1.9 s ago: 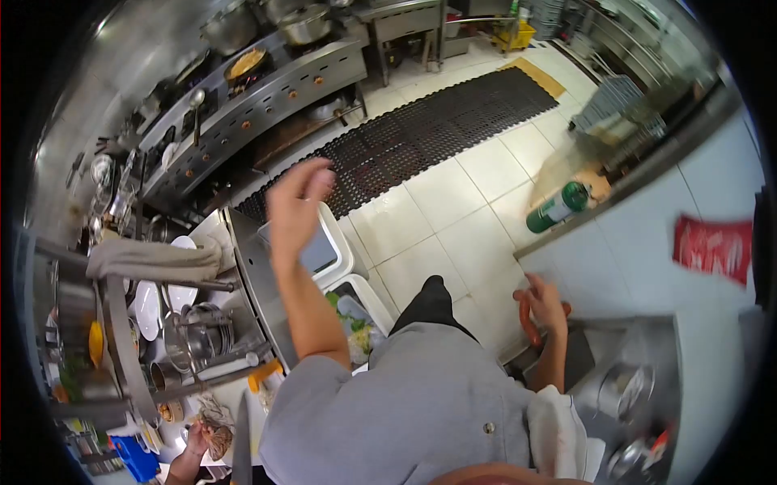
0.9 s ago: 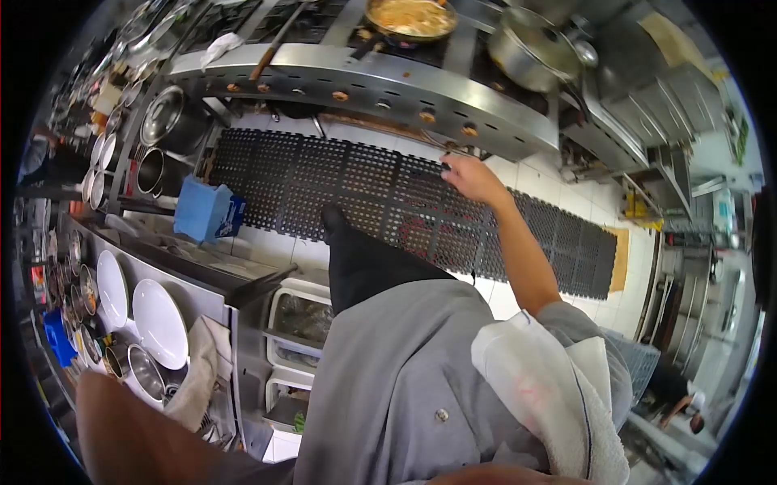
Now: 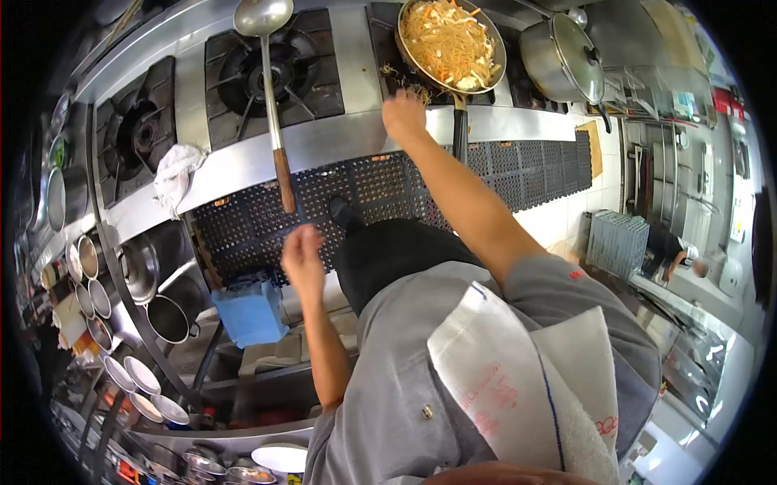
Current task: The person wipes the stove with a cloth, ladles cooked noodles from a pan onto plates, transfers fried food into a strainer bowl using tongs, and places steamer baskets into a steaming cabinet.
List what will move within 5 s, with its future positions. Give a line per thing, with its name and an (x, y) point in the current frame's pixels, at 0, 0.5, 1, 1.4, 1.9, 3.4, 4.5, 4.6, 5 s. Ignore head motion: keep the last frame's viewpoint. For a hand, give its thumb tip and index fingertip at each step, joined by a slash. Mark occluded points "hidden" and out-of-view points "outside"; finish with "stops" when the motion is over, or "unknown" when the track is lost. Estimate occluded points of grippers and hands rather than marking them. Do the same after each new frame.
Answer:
crumpled white cloth: (176, 173) (176, 165) (309, 154) (381, 56) (393, 77) (414, 128) (359, 116) (365, 157) (367, 198)
small clump of noodle scraps: (420, 93) (420, 93) (420, 93) (420, 93) hidden (405, 118) (362, 149) hidden hidden
left hand: (302, 230)/(303, 228) (168, 181)/(144, 179) (300, 172)/(293, 157) (381, 178)/(387, 180) (389, 182)/(395, 186) (379, 161)/(391, 163) (352, 160)/(363, 154) (352, 158)/(364, 147) (353, 187)/(360, 179)
right hand: (393, 108)/(398, 91) (389, 149)/(386, 141) (327, 185)/(314, 141) (372, 73)/(371, 63) (397, 94)/(399, 85) (422, 125)/(432, 111) (372, 138)/(362, 119) (381, 163)/(372, 145) (387, 200)/(370, 198)

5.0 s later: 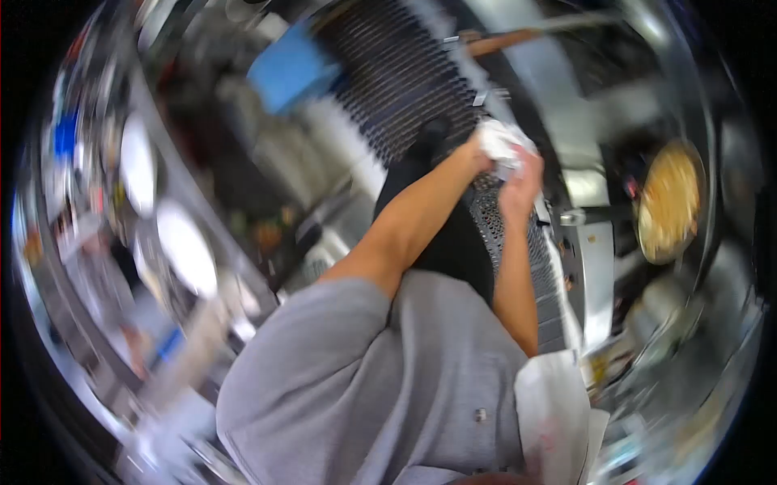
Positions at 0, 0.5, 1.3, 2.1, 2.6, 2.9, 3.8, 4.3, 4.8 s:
frying pan with black handle: (670, 201) (670, 201) (670, 201) (670, 201) (671, 233) (671, 227) (674, 227) (668, 230) (724, 246)
long steel ladle with wooden handle: (559, 25) (559, 25) (559, 25) (665, 179) (645, 313) (641, 275) (613, 249) (613, 256) (661, 306)
crumpled white cloth: (503, 144) (439, 244) (232, 276) hidden hidden hidden hidden hidden hidden
left hand: (502, 128)/(514, 133) (326, 297)/(311, 299) (259, 279)/(237, 268) (541, 186)/(539, 167) (604, 259)/(594, 260) (603, 260)/(599, 259) (606, 265)/(603, 257) (597, 270)/(596, 265) (640, 293)/(642, 285)
right hand: (518, 165)/(517, 145) (456, 242)/(443, 230) (446, 190)/(448, 175) (592, 273)/(599, 257) (590, 360)/(591, 360) (611, 318)/(617, 319) (548, 291)/(557, 293) (566, 299)/(571, 301) (616, 391)/(638, 378)

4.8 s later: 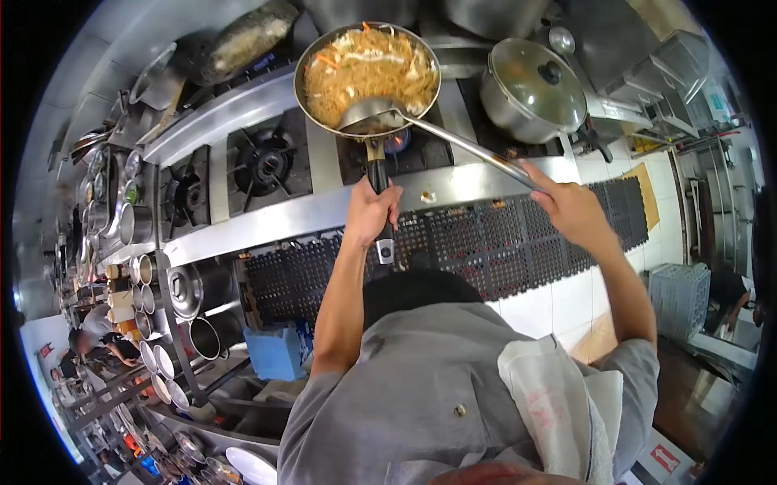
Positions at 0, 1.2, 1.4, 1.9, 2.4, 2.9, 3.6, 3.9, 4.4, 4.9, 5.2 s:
frying pan with black handle: (368, 80) (375, 125) (375, 125) (377, 127) (277, 188) (203, 397) (221, 467) (231, 481) outside outside outside
long steel ladle with wooden handle: (455, 139) (436, 172) (445, 133) (448, 146) (356, 125) (257, 355) (188, 413) (183, 435) outside outside outside
left hand: (401, 196)/(393, 195) (406, 218)/(400, 218) (411, 219)/(405, 220) (414, 213)/(407, 215) (372, 255)/(362, 258) (296, 374)/(296, 380) (261, 413)/(268, 417) (256, 415)/(264, 419) (288, 439)/(295, 440) (300, 442)/(307, 442) (281, 442)/(288, 440)
right hand: (535, 200)/(524, 167) (498, 247)/(495, 216) (483, 188)/(483, 161) (498, 197)/(491, 169) (437, 155)/(415, 129) (297, 363)/(279, 353) (167, 397)/(184, 406) (148, 412)/(171, 424) (164, 473)/(193, 482) outside (214, 480)/(233, 482)

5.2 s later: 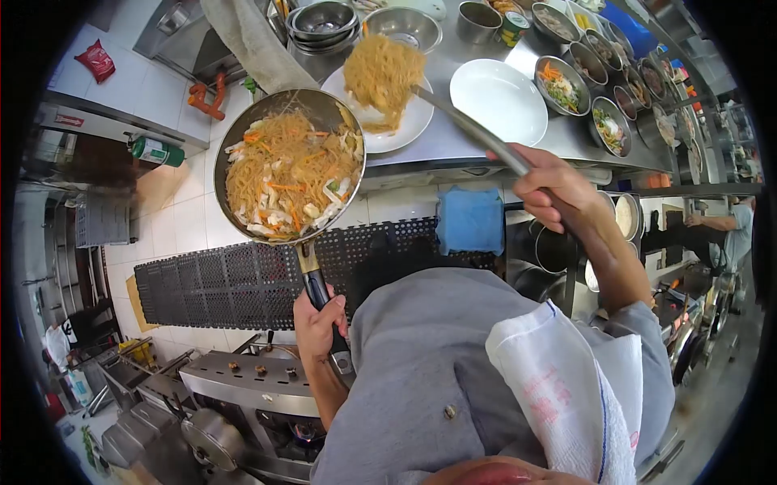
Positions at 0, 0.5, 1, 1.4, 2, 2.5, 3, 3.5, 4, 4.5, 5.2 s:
frying pan with black handle: (290, 166) (291, 168) (291, 169) (277, 200) (238, 311) (213, 310) (182, 296) (231, 264) (277, 233) (428, 122) (450, 70)
long steel ladle with wooden handle: (477, 132) (437, 139) (448, 129) (364, 176) (281, 287) (259, 295) (208, 255) (289, 304) (354, 304) (585, 208) (631, 144)
right hand: (528, 186)/(494, 158) (486, 212)/(475, 167) (508, 214)/(495, 166) (461, 233)/(419, 192) (385, 286)/(319, 274) (349, 269)/(298, 275) (289, 265)/(249, 253) (328, 331)/(315, 310) (400, 352)/(372, 324) (632, 282)/(595, 236) (664, 193)/(640, 168)

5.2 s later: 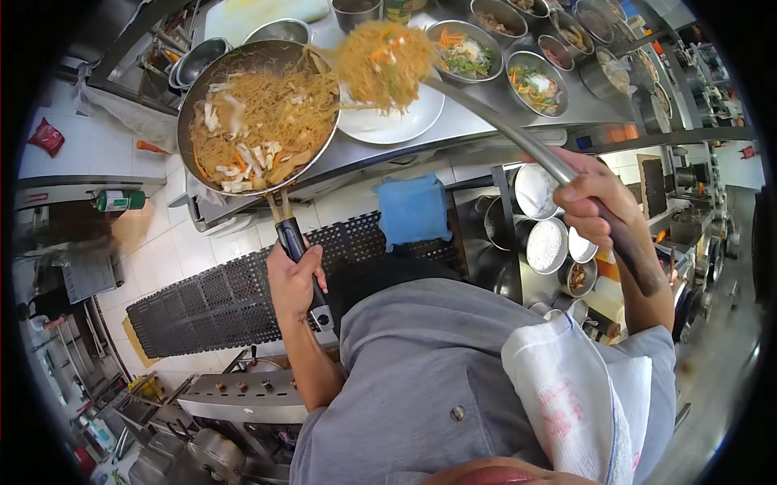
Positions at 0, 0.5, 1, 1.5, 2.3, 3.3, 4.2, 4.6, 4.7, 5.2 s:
frying pan with black handle: (259, 118) (276, 105) (276, 100) (266, 99) (235, 185) (218, 373) (174, 363) (198, 353) (196, 352) (208, 353)
long steel ladle with wooden handle: (507, 127) (463, 147) (463, 156) (453, 148) (466, 266) (222, 352) (197, 353) (191, 337) (198, 327) (220, 337)
left hand: (317, 246)/(309, 250) (326, 250)/(315, 248) (309, 242)/(297, 242) (306, 231)/(296, 231) (297, 291)/(288, 291) (268, 388)/(270, 394) (238, 366)/(240, 370) (258, 362)/(258, 364) stops
right hand: (571, 193)/(531, 159) (497, 213)/(495, 166) (502, 232)/(499, 184) (501, 224)/(492, 181) (519, 353)/(495, 297) (270, 341)/(238, 332) (238, 331)/(210, 340) (240, 339)/(210, 327) (232, 324)/(205, 318) (257, 316)/(227, 325)

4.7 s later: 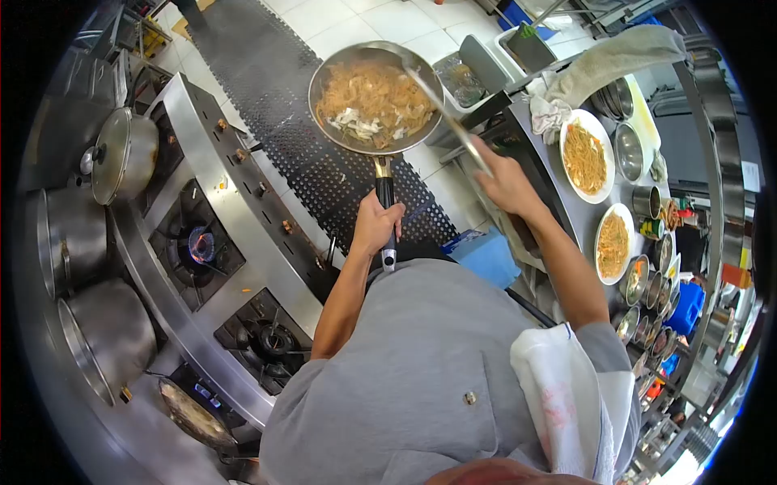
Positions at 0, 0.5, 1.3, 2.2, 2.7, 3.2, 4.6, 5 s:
frying pan with black handle: (375, 98) (359, 115) (378, 49) (440, 61) (453, 140) (507, 132) (644, 140) (649, 153)
long steel ladle with wooden handle: (447, 114) (445, 151) (445, 117) (487, 162) (522, 225) (557, 264) (614, 238) (610, 228)
left hand: (404, 206)/(397, 206) (384, 194)/(382, 197) (412, 173)/(401, 174) (432, 202)/(424, 199) (414, 234)/(409, 229) (437, 235)/(431, 226) (573, 209)/(570, 198) (583, 219)/(579, 209)
right hand: (479, 173)/(475, 132) (524, 219)/(501, 177) (514, 211)/(504, 166) (502, 228)/(493, 208) (534, 304)/(520, 282) (561, 309)/(545, 294) (597, 269)/(601, 267) (583, 277)/(600, 262)

